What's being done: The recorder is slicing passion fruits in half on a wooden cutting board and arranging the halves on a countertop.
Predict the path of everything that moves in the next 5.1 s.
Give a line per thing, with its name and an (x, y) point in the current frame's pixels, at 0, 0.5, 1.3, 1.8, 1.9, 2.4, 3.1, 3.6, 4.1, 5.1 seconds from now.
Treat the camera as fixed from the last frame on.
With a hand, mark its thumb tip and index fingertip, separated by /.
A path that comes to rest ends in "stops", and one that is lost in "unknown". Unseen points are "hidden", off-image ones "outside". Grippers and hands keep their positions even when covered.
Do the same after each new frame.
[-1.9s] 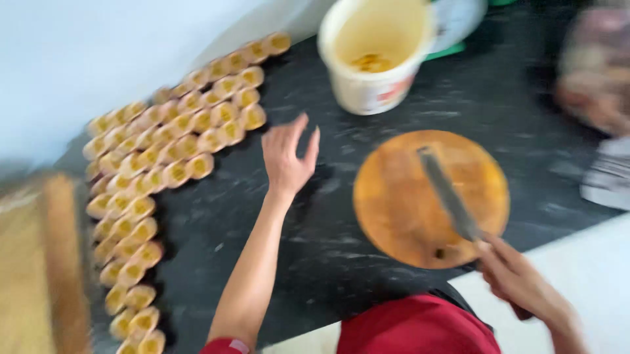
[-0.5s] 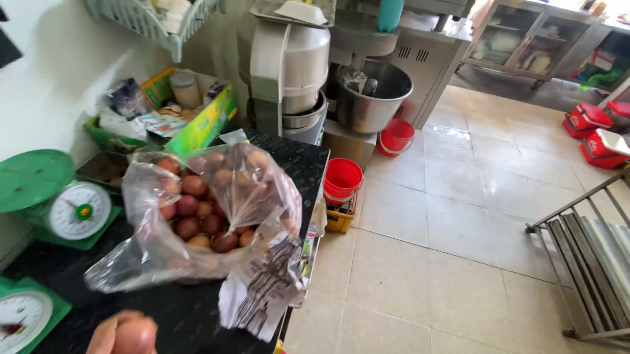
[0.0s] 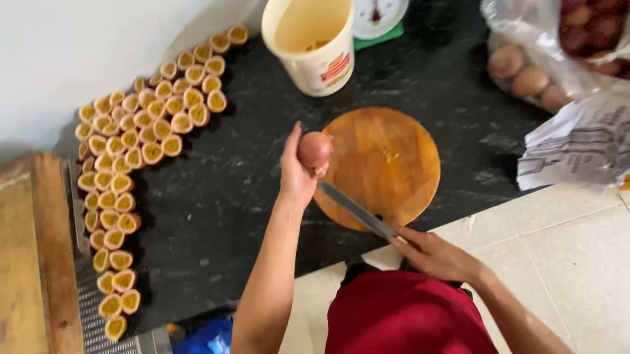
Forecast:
knife with wooden handle: (372, 222) (411, 187) (355, 185) (360, 186) (370, 209) (363, 200) (370, 197) (374, 200) (385, 195) (399, 202)
whole purple passion fruit: (314, 149) (338, 171) (347, 170) (352, 170) (351, 170) (349, 169) hidden hidden hidden hidden
passion fruit half: hidden hidden hidden hidden hidden hidden (325, 177) (211, 154) (201, 141) (187, 139)
passion fruit half: hidden hidden hidden hidden hidden hidden (359, 169) (359, 169) (359, 169) (333, 146)
left hand: (294, 127)/(322, 144) (323, 156)/(326, 162) (336, 162)/(338, 170) (346, 164)/(341, 171) (342, 162)/(342, 173) (335, 161)/(333, 163) (338, 190)/(320, 165) (225, 154)/(207, 149) (215, 145)/(188, 137) (348, 145)/(336, 145)
right hand: (396, 242)/(386, 225) (420, 210)/(419, 201) (362, 211)/(368, 195) (369, 218)/(375, 202) (375, 235)/(381, 211) (370, 224)/(376, 211) (379, 227)/(381, 209) (381, 228)/(386, 215) (390, 221)/(399, 209) (410, 223)/(411, 216)

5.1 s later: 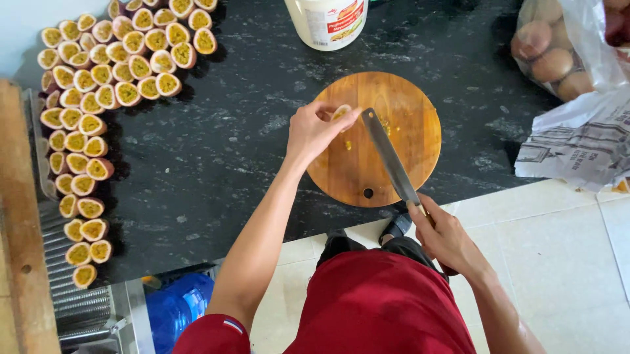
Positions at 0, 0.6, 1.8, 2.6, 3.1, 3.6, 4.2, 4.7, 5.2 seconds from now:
knife with wooden handle: (402, 183) (401, 185) (414, 188) (346, 155) (357, 155) (366, 156) (438, 117) (473, 115) (345, 3)
round wooden cutting board: (372, 139) (372, 139) (372, 139) (372, 139) (372, 139) (372, 139) (373, 141) (358, 160) (195, 7)
passion fruit half: (342, 115) (353, 117) (152, 146) hidden hidden hidden (94, 125) stops
left hand: (356, 115)/(340, 114) (345, 95)/(343, 125) (178, 145)/(142, 129) (359, 86)/(352, 54) unknown
right hand: (411, 206)/(411, 198) (415, 214)/(401, 207) (422, 213)/(418, 209) (359, 214)/(353, 193) unknown

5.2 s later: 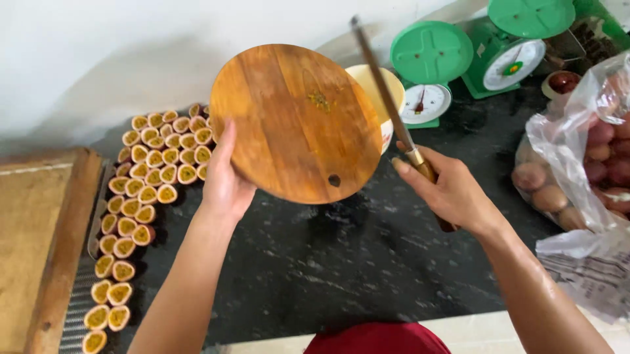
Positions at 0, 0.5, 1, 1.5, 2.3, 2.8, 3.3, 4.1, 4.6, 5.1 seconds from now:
knife with wooden handle: (399, 123) (362, 141) (409, 147) (390, 164) (425, 155) (413, 153) (438, 151) (458, 238) (526, 205) (428, 150)
round wooden cutting board: (295, 124) (305, 96) (290, 97) (296, 94) (289, 116) (279, 122) (285, 216) (425, 234) (402, 224) (303, 133)
left hand: (227, 126)/(252, 110) (240, 73)/(263, 74) (221, 73)/(244, 73) (229, 67)/(250, 69) (210, 92)/(236, 88) (194, 116)/(218, 103) (209, 226)/(229, 209) (362, 227)/(380, 225) (325, 220)/(343, 214) (229, 139)/(250, 124)
right hand: (399, 169)/(400, 149) (387, 154)/(369, 147) (428, 157)/(413, 150) (423, 184)/(402, 179) (448, 168)/(430, 165) (439, 164)/(420, 161) (449, 187)/(443, 173) (464, 283)/(469, 256) (512, 262)/(522, 239) (453, 161)/(444, 178)

